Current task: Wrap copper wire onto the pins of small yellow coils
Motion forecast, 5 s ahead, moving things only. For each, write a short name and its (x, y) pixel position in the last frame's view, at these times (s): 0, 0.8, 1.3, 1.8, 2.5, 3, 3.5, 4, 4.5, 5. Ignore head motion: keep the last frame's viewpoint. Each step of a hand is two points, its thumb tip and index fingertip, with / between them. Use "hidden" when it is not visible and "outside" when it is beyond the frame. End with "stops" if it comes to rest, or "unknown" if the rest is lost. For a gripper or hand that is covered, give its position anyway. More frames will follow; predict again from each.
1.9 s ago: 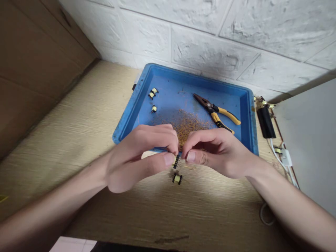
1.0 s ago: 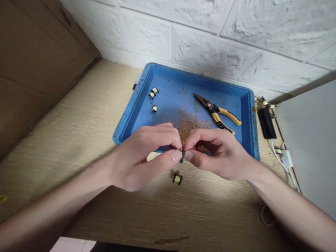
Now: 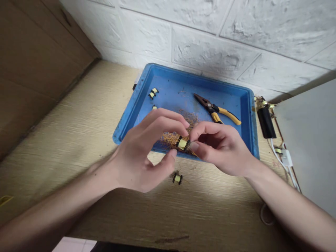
small yellow coil with black pins and copper wire: (183, 144) (188, 141) (182, 142) (182, 135) (184, 131) (187, 140) (186, 135) (187, 138) stops
left hand: (173, 147)/(187, 137) (173, 146)/(187, 149) (182, 142)/(185, 142) (186, 137)/(184, 135) (178, 135)/(187, 141) (175, 138)/(186, 141) (179, 135)/(184, 134) (183, 135)/(186, 134) (186, 136)/(186, 138) (184, 137)/(186, 138)
right hand: (186, 154)/(194, 149) (184, 151)/(191, 149) (184, 145)/(191, 147) (186, 142)/(188, 147) (185, 147)/(192, 142) (184, 158)/(191, 144) (189, 138)/(192, 145) (185, 147)/(189, 148) (181, 153)/(190, 148) (184, 146)/(191, 149)

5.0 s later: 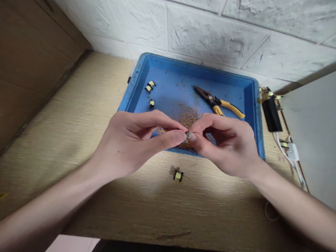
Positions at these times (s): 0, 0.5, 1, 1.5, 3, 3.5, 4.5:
small yellow coil with black pins and copper wire: (187, 136) (187, 133) (187, 132) (184, 129) (186, 136) (188, 137) (180, 135)
left hand: (183, 133)/(186, 134) (182, 130)/(186, 131) (183, 130)/(184, 128) (182, 129)/(183, 126) (186, 129)/(188, 132) (186, 133)/(189, 136) (183, 128)/(183, 133)
right hand: (184, 142)/(191, 146) (187, 137)/(192, 143) (188, 135)/(190, 140) (188, 137)/(195, 135) (182, 149)/(194, 143) (184, 152)/(194, 145) (184, 138)/(193, 135)

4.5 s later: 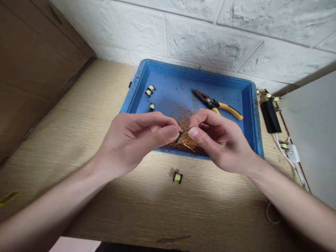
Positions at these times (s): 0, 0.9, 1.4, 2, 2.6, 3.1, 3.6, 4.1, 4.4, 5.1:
small yellow coil with black pins and copper wire: (178, 137) (171, 130) (171, 129) (177, 136) (184, 138) (184, 136) (183, 135) (182, 134) (183, 134) (185, 135)
left hand: (180, 130)/(181, 135) (173, 124)/(173, 124) (173, 124)/(173, 124) (180, 130)/(178, 136) (182, 134)/(182, 137) (181, 131)/(180, 135) (184, 130)/(181, 136) (180, 129)/(180, 132) (181, 131)/(181, 133) (184, 134)/(183, 134)
right hand: (182, 139)/(191, 137) (183, 143)/(193, 144) (179, 154)/(189, 142) (184, 140)/(186, 148) (184, 146)/(187, 151) (189, 140)/(191, 147) (184, 144)/(186, 149) (185, 144)/(190, 147) (186, 143)/(190, 148) (186, 149)/(192, 150)

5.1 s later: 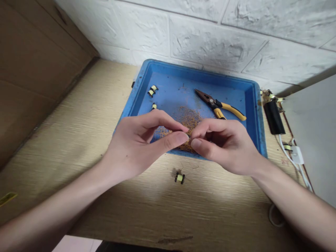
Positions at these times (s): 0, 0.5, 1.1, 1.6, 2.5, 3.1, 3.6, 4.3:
right hand: (190, 149)/(196, 151) (185, 151)/(197, 156) (185, 155)/(194, 149) (183, 156)/(194, 148) (182, 145)/(194, 145) (182, 145)/(193, 147) (185, 144)/(193, 147) (184, 144)/(190, 147)

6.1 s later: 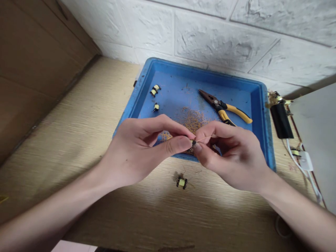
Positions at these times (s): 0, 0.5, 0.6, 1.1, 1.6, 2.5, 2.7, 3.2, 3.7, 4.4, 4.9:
small yellow coil with black pins and copper wire: (193, 143) (190, 135) (189, 135) (189, 135) (191, 136) (193, 138) (193, 138) (194, 143) (193, 143) (192, 143) (189, 145)
left hand: (193, 138)/(192, 140) (193, 134)/(192, 133) (193, 134)/(192, 133) (193, 134)/(193, 132) (190, 133)/(191, 133) (191, 137)/(190, 135) (193, 137)/(192, 137) (193, 140)/(194, 139) (192, 138)/(193, 138) (192, 138)/(193, 139) (193, 140)/(196, 144)
right hand: (188, 152)/(200, 155) (192, 141)/(196, 149) (191, 142)/(197, 150) (193, 142)/(197, 149) (191, 144)/(196, 151) (189, 151)/(200, 151) (189, 152)/(199, 151) (184, 160)/(203, 155) (189, 158)/(205, 156) (194, 156)/(209, 156) (189, 159)/(202, 157)

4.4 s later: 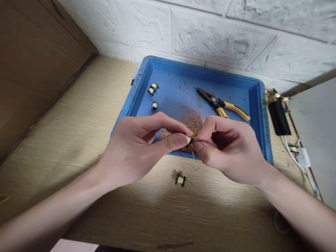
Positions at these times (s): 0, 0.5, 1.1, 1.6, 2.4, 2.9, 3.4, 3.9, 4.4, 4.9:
right hand: (191, 153)/(206, 153) (186, 156)/(198, 154) (187, 153)/(200, 158) (181, 156)/(197, 158) (185, 154)/(198, 157) (182, 152)/(201, 156) (188, 149)/(198, 156) (188, 146)/(195, 153) (189, 145)/(192, 151) (189, 143)/(192, 150)

